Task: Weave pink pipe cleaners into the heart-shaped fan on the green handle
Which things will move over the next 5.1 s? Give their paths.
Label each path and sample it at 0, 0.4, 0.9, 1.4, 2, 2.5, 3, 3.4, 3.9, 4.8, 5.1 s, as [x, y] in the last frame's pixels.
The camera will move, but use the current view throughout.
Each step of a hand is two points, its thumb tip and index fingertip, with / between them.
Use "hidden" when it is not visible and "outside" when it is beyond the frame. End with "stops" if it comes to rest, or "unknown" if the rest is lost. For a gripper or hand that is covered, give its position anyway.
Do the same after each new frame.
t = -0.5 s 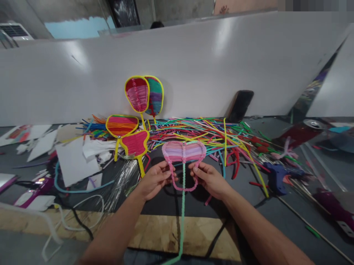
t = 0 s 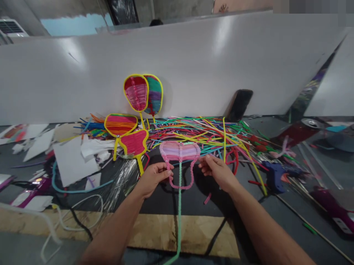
pink heart-shaped fan with green handle: [180, 163] [184, 173] [184, 173] [184, 172] [183, 172] [184, 171] [189, 172] [180, 167] [167, 172] [168, 174] [167, 175]
light blue pipe cleaner: hidden [212, 157] [212, 157] [212, 157] [212, 157] [212, 157] [212, 157] [212, 157] [194, 174] [219, 197] [218, 178]
left hand: [174, 172]/[174, 169] [177, 180]/[173, 180] [171, 179]/[171, 179] [164, 168]/[170, 165] [185, 191]/[183, 168] [195, 218]/[196, 183] [194, 205]/[183, 167] [187, 179]/[181, 158] [150, 169]/[139, 152] [178, 168]/[182, 157] [175, 170]/[180, 159]
right hand: [204, 154]/[199, 161] [190, 170]/[183, 167] [181, 181]/[177, 174] [182, 182]/[176, 180] [198, 167]/[198, 154] [196, 170]/[197, 156] [207, 154]/[205, 150] [212, 156]/[203, 148] [198, 172]/[198, 170] [197, 167]/[196, 164] [176, 199]/[169, 186]

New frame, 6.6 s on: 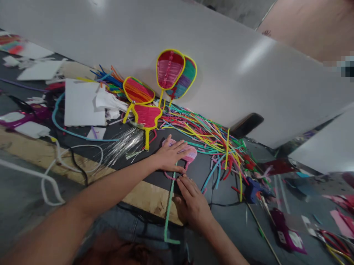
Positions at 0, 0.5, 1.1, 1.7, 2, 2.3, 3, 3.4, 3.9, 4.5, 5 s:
left hand: [186, 172]/[193, 150] [185, 169]/[194, 153] [178, 180]/[177, 177] [168, 182]/[173, 176] [172, 206]/[176, 187] [169, 204]/[175, 186] [166, 201]/[174, 185] [165, 200]/[174, 186] [168, 211]/[178, 184] stops
right hand: [179, 197]/[175, 181] [179, 196]/[176, 181] [181, 194]/[176, 180] [192, 191]/[185, 178] [182, 192]/[177, 178] [177, 193]/[175, 181] [177, 193]/[174, 179] [178, 192]/[176, 179] [200, 154]/[198, 149] [214, 141]/[210, 140] [194, 128]/[190, 128]

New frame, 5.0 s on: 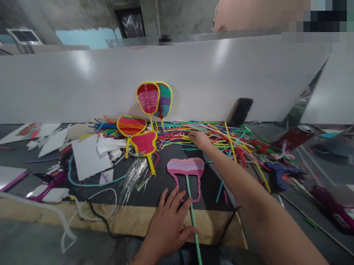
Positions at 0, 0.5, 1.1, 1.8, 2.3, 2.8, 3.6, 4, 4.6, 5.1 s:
pink pipe cleaner: hidden hidden hidden hidden [198, 103] [197, 129] [197, 173] [195, 172] [194, 172] [193, 170]
yellow pipe cleaner: hidden [202, 132] [219, 114] [202, 126] stops
left hand: [194, 231]/[193, 200] [193, 230]/[193, 200] [192, 228]/[193, 200] [192, 230]/[193, 200] [193, 229]/[193, 200] [183, 206]/[187, 191] [184, 178]/[183, 178] [181, 175]/[183, 175] [182, 179]/[189, 174] [180, 176]/[187, 171]
right hand: [191, 136]/[189, 137] [188, 134]/[189, 135] [227, 90]/[225, 90] [184, 134]/[183, 135] [200, 100]/[196, 102] unknown

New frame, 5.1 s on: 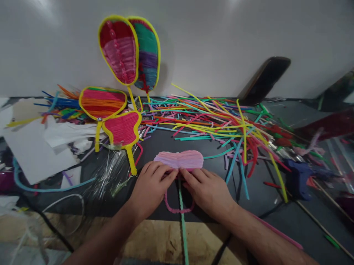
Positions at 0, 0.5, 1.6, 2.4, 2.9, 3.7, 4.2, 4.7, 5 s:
pink pipe cleaner: [186, 170] [185, 171] [190, 179] [202, 187] [198, 180] [194, 171] [191, 172] [190, 172] [184, 174]
left hand: [168, 179]/[178, 172] [168, 178]/[176, 172] [155, 165]/[158, 166] [149, 161]/[154, 160] [152, 160]/[154, 156] [157, 164]/[163, 156] [165, 171]/[170, 169] [165, 172]/[172, 167] [166, 173]/[173, 171]
right hand: [186, 183]/[181, 170] [189, 183]/[183, 174] [196, 187]/[199, 182] [242, 190]/[234, 181] [202, 183]/[196, 181] [199, 173]/[195, 169] [196, 174]/[191, 172] [193, 174]/[189, 172] [192, 177]/[186, 180]

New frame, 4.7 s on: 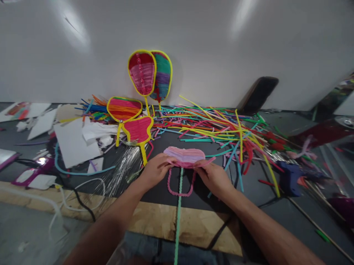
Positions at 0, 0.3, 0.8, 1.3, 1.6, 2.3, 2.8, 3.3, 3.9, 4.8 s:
pink heart-shaped fan with green handle: [183, 167] [182, 167] [182, 169] [182, 168] [182, 168] [183, 168] [180, 166] [172, 157] [172, 153] [174, 156]
pink pipe cleaner: [192, 166] [188, 166] [185, 168] [185, 165] [186, 165] [188, 156] [186, 162] [171, 154] [164, 150] [168, 157]
left hand: [172, 164]/[178, 161] [173, 164]/[178, 164] [176, 171]/[179, 172] [173, 167]/[179, 167] [174, 166]/[179, 166] [178, 166]/[182, 166] [175, 160]/[175, 160] [166, 150]/[163, 145] [161, 147]/[156, 149] [173, 158]/[169, 152]
right hand: [196, 167]/[192, 166] [194, 169]/[189, 172] [193, 169]/[188, 172] [188, 167]/[187, 167] [187, 167]/[187, 167] [185, 164]/[181, 161] [188, 165]/[186, 166] [190, 163]/[186, 162] [192, 156]/[196, 160] [192, 157]/[197, 161]

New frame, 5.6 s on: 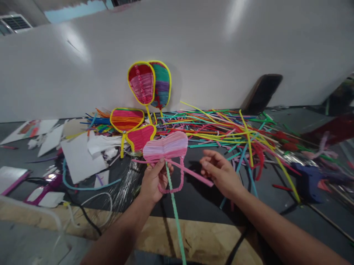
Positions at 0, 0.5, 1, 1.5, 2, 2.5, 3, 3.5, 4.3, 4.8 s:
pink heart-shaped fan with green handle: [166, 159] [178, 165] [178, 165] [177, 166] [178, 168] [188, 172] [190, 173] [192, 171] [195, 168] [192, 171]
pink pipe cleaner: [174, 163] [187, 172] [183, 168] [182, 168] [182, 169] [191, 172] [192, 173] [195, 172] [200, 171] [199, 172]
left hand: [165, 158]/[165, 161] [179, 166]/[177, 167] [180, 168]/[176, 166] [178, 166]/[177, 168] [179, 166]/[178, 169] [188, 174]/[187, 169] [187, 174]/[187, 176] [187, 177]/[178, 160] [184, 178]/[179, 162] [173, 165]/[171, 163]
right hand: [202, 163]/[204, 155] [195, 174]/[194, 173] [199, 166]/[201, 167] [198, 166]/[196, 167] [201, 167]/[197, 169] [193, 171]/[197, 180] [193, 172]/[193, 177] [194, 170]/[200, 183] [197, 168]/[200, 179] [195, 171]/[198, 181]

